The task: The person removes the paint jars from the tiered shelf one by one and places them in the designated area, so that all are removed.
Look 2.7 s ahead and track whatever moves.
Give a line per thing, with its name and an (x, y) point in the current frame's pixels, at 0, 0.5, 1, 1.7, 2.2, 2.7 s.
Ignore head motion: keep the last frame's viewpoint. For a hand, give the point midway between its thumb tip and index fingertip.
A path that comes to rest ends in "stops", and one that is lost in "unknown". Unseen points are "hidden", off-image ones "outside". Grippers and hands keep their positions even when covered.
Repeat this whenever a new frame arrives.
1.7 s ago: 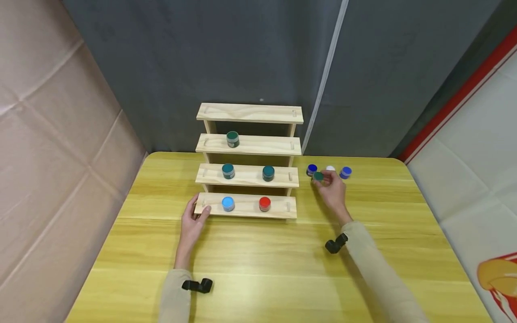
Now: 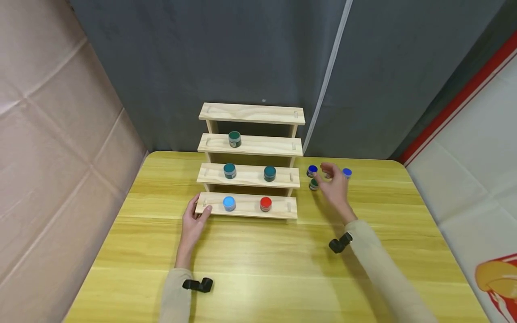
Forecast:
right hand: (319, 169) (316, 153) (311, 142) (289, 136) (273, 133) (257, 130)

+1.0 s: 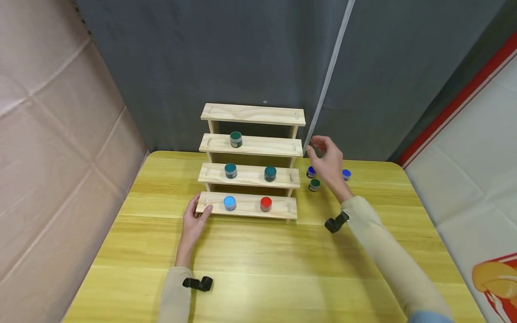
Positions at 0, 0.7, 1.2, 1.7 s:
right hand: (311, 142) (290, 136) (274, 134) (258, 131)

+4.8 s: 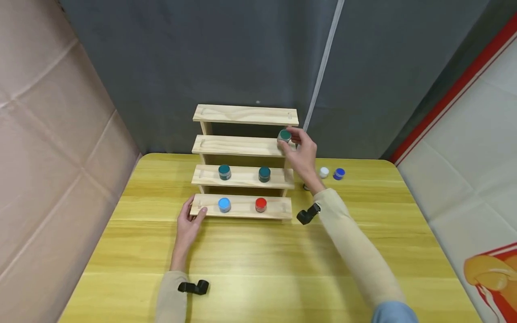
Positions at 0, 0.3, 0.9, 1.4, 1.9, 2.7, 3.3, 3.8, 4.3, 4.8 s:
green-lidded paint jar: hidden (293, 140) (311, 145) (324, 154) (330, 165) (327, 181) (325, 185) stops

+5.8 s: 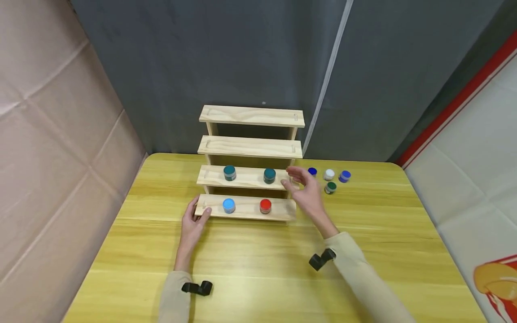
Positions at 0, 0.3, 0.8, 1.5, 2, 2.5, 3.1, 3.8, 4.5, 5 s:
teal-lidded paint jar: (269, 176) (269, 176) (268, 175) (269, 176) (281, 175) (301, 173) (323, 170) (345, 173) (347, 183) (347, 188)
right hand: (285, 175) (276, 175) (267, 172) (268, 175) (281, 173) (300, 171) (325, 168) (347, 170) (350, 182) (350, 186)

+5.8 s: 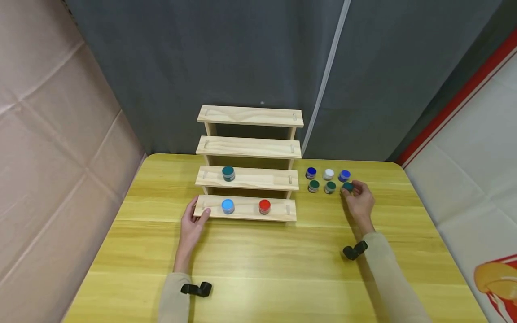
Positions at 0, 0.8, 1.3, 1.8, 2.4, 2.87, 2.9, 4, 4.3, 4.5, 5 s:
right hand: (351, 186) (341, 174) (326, 172) (312, 172) (286, 172) (269, 171) (267, 170) (228, 170) (225, 171) (225, 171) (233, 172)

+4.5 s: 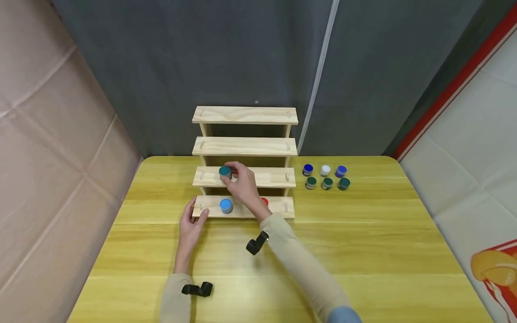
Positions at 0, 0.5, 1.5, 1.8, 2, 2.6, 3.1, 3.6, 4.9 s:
teal-lidded paint jar: (225, 173) (233, 174) (267, 172) (284, 171) (294, 171) (314, 179) (316, 192) (315, 197) (313, 197)
right hand: (222, 171) (230, 171) (265, 170) (282, 168) (292, 168) (314, 176) (316, 190) (315, 196) (310, 192)

